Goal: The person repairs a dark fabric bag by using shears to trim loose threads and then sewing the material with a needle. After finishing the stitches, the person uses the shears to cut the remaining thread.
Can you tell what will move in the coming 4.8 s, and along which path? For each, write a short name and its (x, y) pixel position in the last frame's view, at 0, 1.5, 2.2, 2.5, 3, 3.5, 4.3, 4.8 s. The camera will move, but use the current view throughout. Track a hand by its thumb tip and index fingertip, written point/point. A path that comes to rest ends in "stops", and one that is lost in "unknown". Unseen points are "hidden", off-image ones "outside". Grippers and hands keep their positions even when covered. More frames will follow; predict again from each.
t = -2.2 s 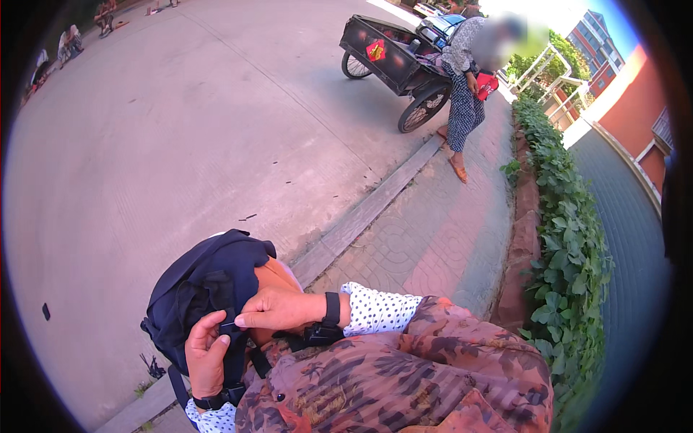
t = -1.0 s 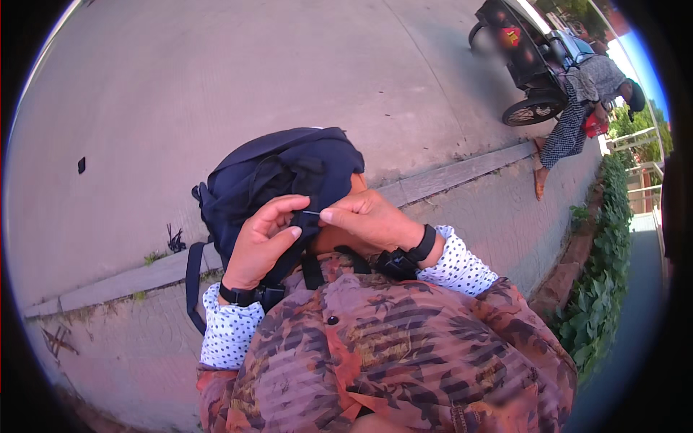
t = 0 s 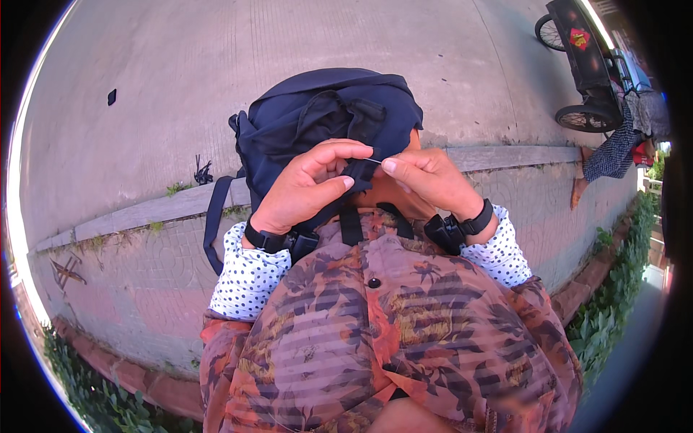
small red-handled thread shears: (377, 161) (381, 165) (382, 160) (382, 157) (383, 145) (394, 126) (389, 163) (375, 161)
left hand: (348, 184)/(369, 152) (346, 184)/(367, 148) (344, 183)/(364, 145) (345, 183)/(365, 146) (345, 181)/(359, 138) (350, 175)/(357, 137) (343, 169)/(355, 139) (343, 170)/(356, 139)
right hand: (388, 168)/(382, 177) (393, 165)/(384, 175) (394, 162)/(385, 175) (394, 160)/(385, 174) (366, 162)/(365, 158) (379, 144)/(376, 141) (402, 160)/(385, 177) (386, 163)/(373, 179)

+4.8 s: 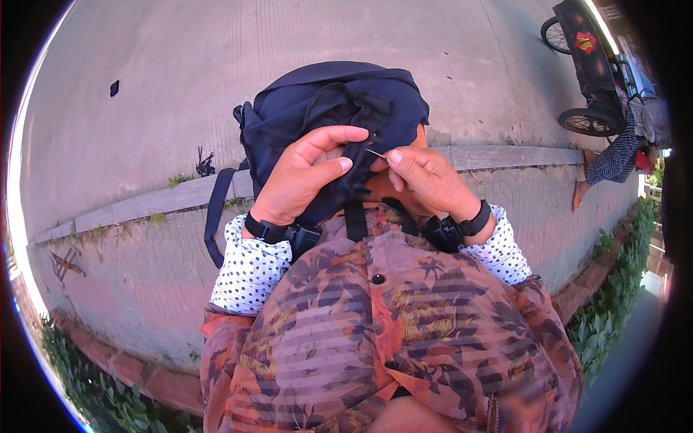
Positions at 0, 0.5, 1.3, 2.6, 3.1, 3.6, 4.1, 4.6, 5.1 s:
dark navy fabric bag: (331, 115) (331, 115) (331, 116) (330, 116) (331, 115) (331, 116) (331, 115) (332, 116) (340, 129)

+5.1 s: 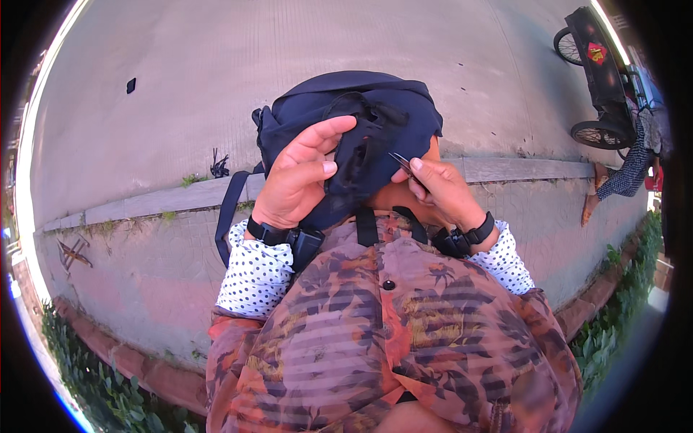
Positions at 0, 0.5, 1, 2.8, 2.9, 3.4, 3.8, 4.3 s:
dark navy fabric bag: (357, 135) (337, 146) (337, 146) (337, 146) (337, 146) (320, 150) (319, 144) (330, 145)
small red-handled thread shears: (404, 165) (410, 167) (400, 169) (416, 151) (413, 150) (384, 142) (384, 148) hidden
small black fabric scrap: (344, 168) (213, 259) (256, 293) (256, 293) (256, 293) (256, 293) (260, 287) (238, 233)
left hand: (335, 165)/(351, 123) (216, 271)/(209, 262) (286, 253)/(282, 247) (201, 210)/(200, 205) (200, 229)/(200, 225) (270, 303)/(269, 298) (275, 290)/(271, 285) (247, 240)/(245, 233)
right hand: (413, 161)/(397, 183) (415, 157)/(401, 176) (402, 160)/(393, 179) (412, 162)/(403, 171) (412, 160)/(403, 170) (386, 154)/(383, 164) (383, 157)/(379, 166) (395, 165)/(394, 163)

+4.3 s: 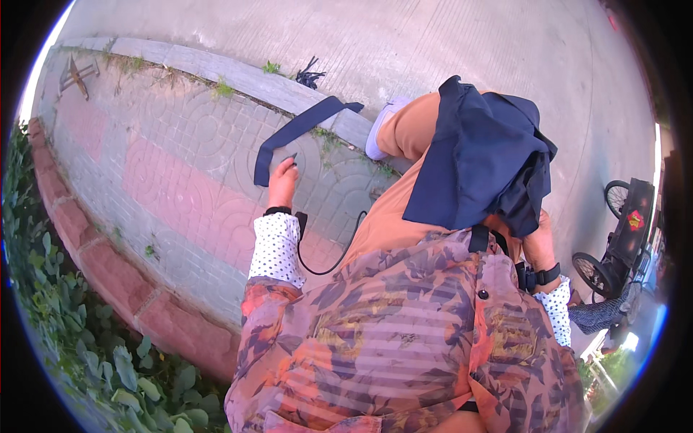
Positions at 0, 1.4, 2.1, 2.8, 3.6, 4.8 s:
dark navy fabric bag: (482, 157) (488, 165) (525, 167) (526, 169) (495, 161) (495, 154)
small red-handled thread shears: hidden (524, 226) (534, 219) (595, 172) (553, 179) (529, 194)
small black fabric scrap: (293, 158) (409, 95) hidden hidden hidden hidden
left hand: (295, 169)/(293, 160) (389, 96)/(391, 94) (503, 209)/(524, 197) (512, 165)/(509, 165) (482, 143)/(476, 140) (473, 110)/(467, 109)
right hand: (516, 211)/(513, 208) (519, 225)/(512, 223) (529, 222)/(532, 211) (585, 173)/(579, 171) (543, 183)/(545, 171) (522, 197)/(527, 184)

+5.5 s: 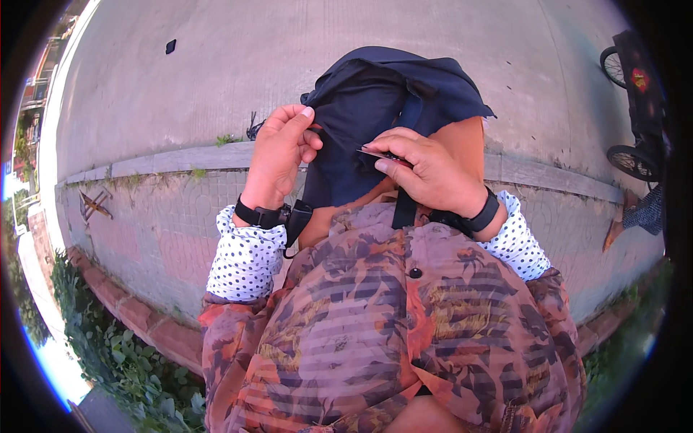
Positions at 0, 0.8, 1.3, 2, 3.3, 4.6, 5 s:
dark navy fabric bag: (374, 114) (371, 109) (374, 125) (334, 146) (333, 147) (331, 107) (335, 101)
small red-handled thread shears: (383, 156) (378, 154) (437, 138) (428, 24) (387, 75) (334, 132) (348, 125)
left hand: (309, 111)/(309, 114) (319, 123)/(324, 146) (332, 107)/(324, 87) (279, 154)/(280, 153) (292, 97)/(295, 97) (304, 134)/(329, 124) (321, 127)/(337, 117)
right hand: (382, 164)/(374, 149) (380, 162)/(367, 149) (423, 155)/(418, 139) (416, 39)/(411, 31) (371, 87)/(379, 95) (326, 145)/(333, 139) (346, 140)/(338, 137)

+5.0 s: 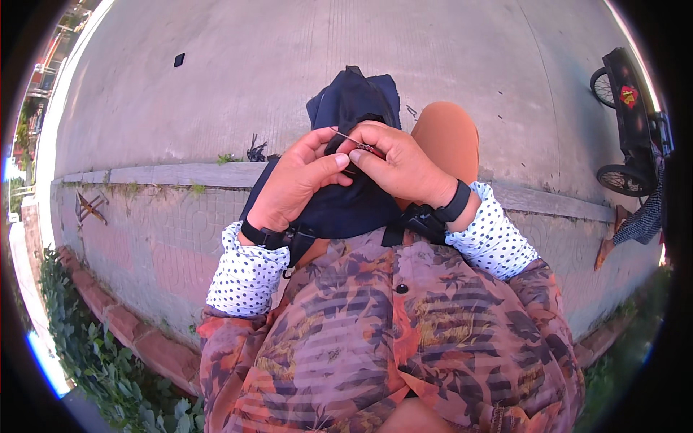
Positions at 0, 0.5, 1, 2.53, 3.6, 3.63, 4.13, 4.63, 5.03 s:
dark navy fabric bag: (346, 121) (347, 160) (336, 147) (350, 144) (348, 142) stops
small red-handled thread shears: (357, 143) (349, 99) (371, 88) (390, 176) (387, 168) (386, 168) (381, 169) (379, 162) (376, 162)
left hand: (333, 144)/(346, 136) (324, 145)/(336, 144) (310, 155)/(320, 145) (337, 152)/(325, 153) (328, 155)/(320, 151) (327, 154)/(320, 151) (318, 151)/(319, 156) (313, 151)/(319, 157) (310, 153)/(318, 155)
right hand: (355, 156)/(347, 154) (349, 113)/(336, 108) (358, 106)/(343, 103) (398, 167)/(379, 190) (395, 158)/(372, 181) (395, 158)/(372, 181) (392, 163)/(373, 188) (390, 151)/(365, 175) (386, 149)/(359, 173)

